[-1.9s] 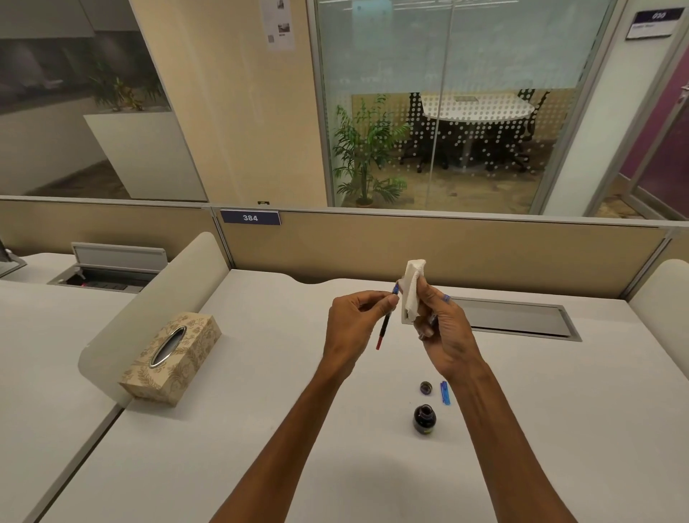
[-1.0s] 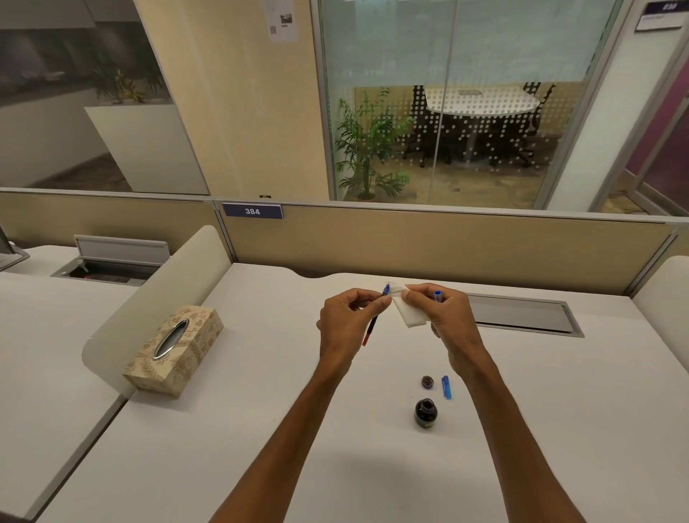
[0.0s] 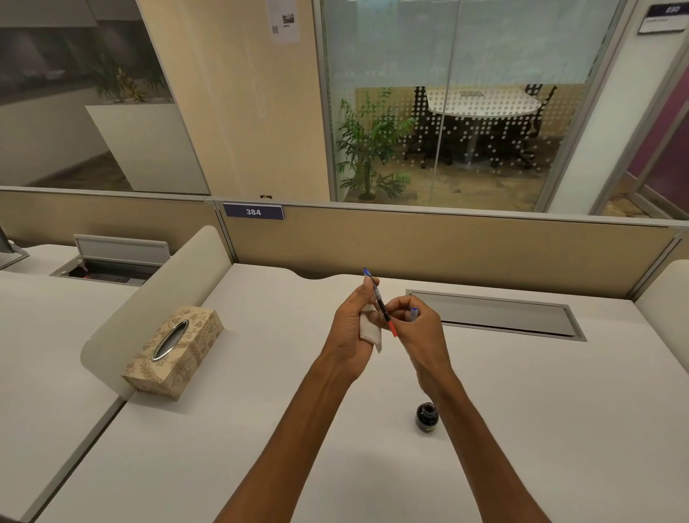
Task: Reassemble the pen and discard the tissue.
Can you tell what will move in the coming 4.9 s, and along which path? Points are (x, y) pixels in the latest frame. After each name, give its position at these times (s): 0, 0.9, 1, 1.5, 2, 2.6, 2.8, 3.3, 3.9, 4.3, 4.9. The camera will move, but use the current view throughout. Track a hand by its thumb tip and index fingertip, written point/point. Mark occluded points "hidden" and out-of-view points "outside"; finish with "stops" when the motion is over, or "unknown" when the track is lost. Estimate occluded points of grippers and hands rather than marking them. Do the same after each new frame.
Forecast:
white tissue: (369, 328) (360, 320) (360, 320) (360, 317) (376, 323) (392, 326) (396, 328) (396, 327) (399, 331) stops
pen nib section with ink converter: (380, 302) (366, 287) (365, 287) (366, 286) (386, 282) (404, 286) (405, 287) (406, 288) (408, 288) stops
silver-blue pen barrel: (415, 314) (401, 313) (402, 313) (405, 311) (417, 301) (425, 301) (423, 299) (427, 305) (425, 303) (430, 305) (437, 306)
left hand: (364, 283)/(381, 284) (352, 277)/(365, 271) (352, 277)/(366, 270) (352, 276)/(366, 269) (375, 280)/(385, 276) (395, 283)/(402, 279) (397, 287)/(405, 282) (396, 284)/(406, 280) (399, 286)/(410, 281) stops
right hand: (385, 315)/(387, 310) (398, 321)/(403, 311) (401, 320)/(403, 312) (404, 316)/(406, 310) (417, 302)/(420, 295) (427, 287)/(420, 296) (426, 297)/(419, 306) (428, 296)/(417, 305) (422, 298)/(418, 303) (422, 303)/(423, 302) (424, 303)/(426, 304)

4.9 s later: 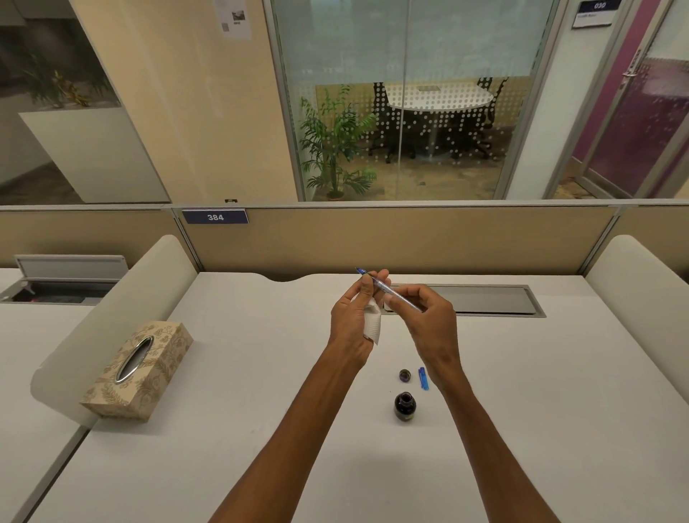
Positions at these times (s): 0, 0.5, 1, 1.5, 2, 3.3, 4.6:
white tissue: (372, 322) (372, 325) (377, 332) (381, 352) (382, 368) (377, 351) (324, 353)
pen nib section with ink converter: (377, 283) (376, 285) (384, 294) (429, 356) (426, 402) (423, 408) (423, 408)
silver-blue pen barrel: (401, 298) (388, 300) (399, 328) (436, 384) (433, 425) (431, 433) (431, 433)
left hand: (369, 279)/(380, 274) (369, 283)/(383, 279) (379, 293)/(389, 288) (371, 317)/(386, 318) (375, 332)/(390, 333) (362, 310)/(378, 304) (317, 356)/(316, 341)
right hand: (389, 295)/(391, 296) (392, 295)/(384, 318) (391, 307)/(388, 305) (431, 369)/(429, 372) (429, 421)/(427, 423) (377, 345)/(378, 329) (327, 351)/(324, 341)

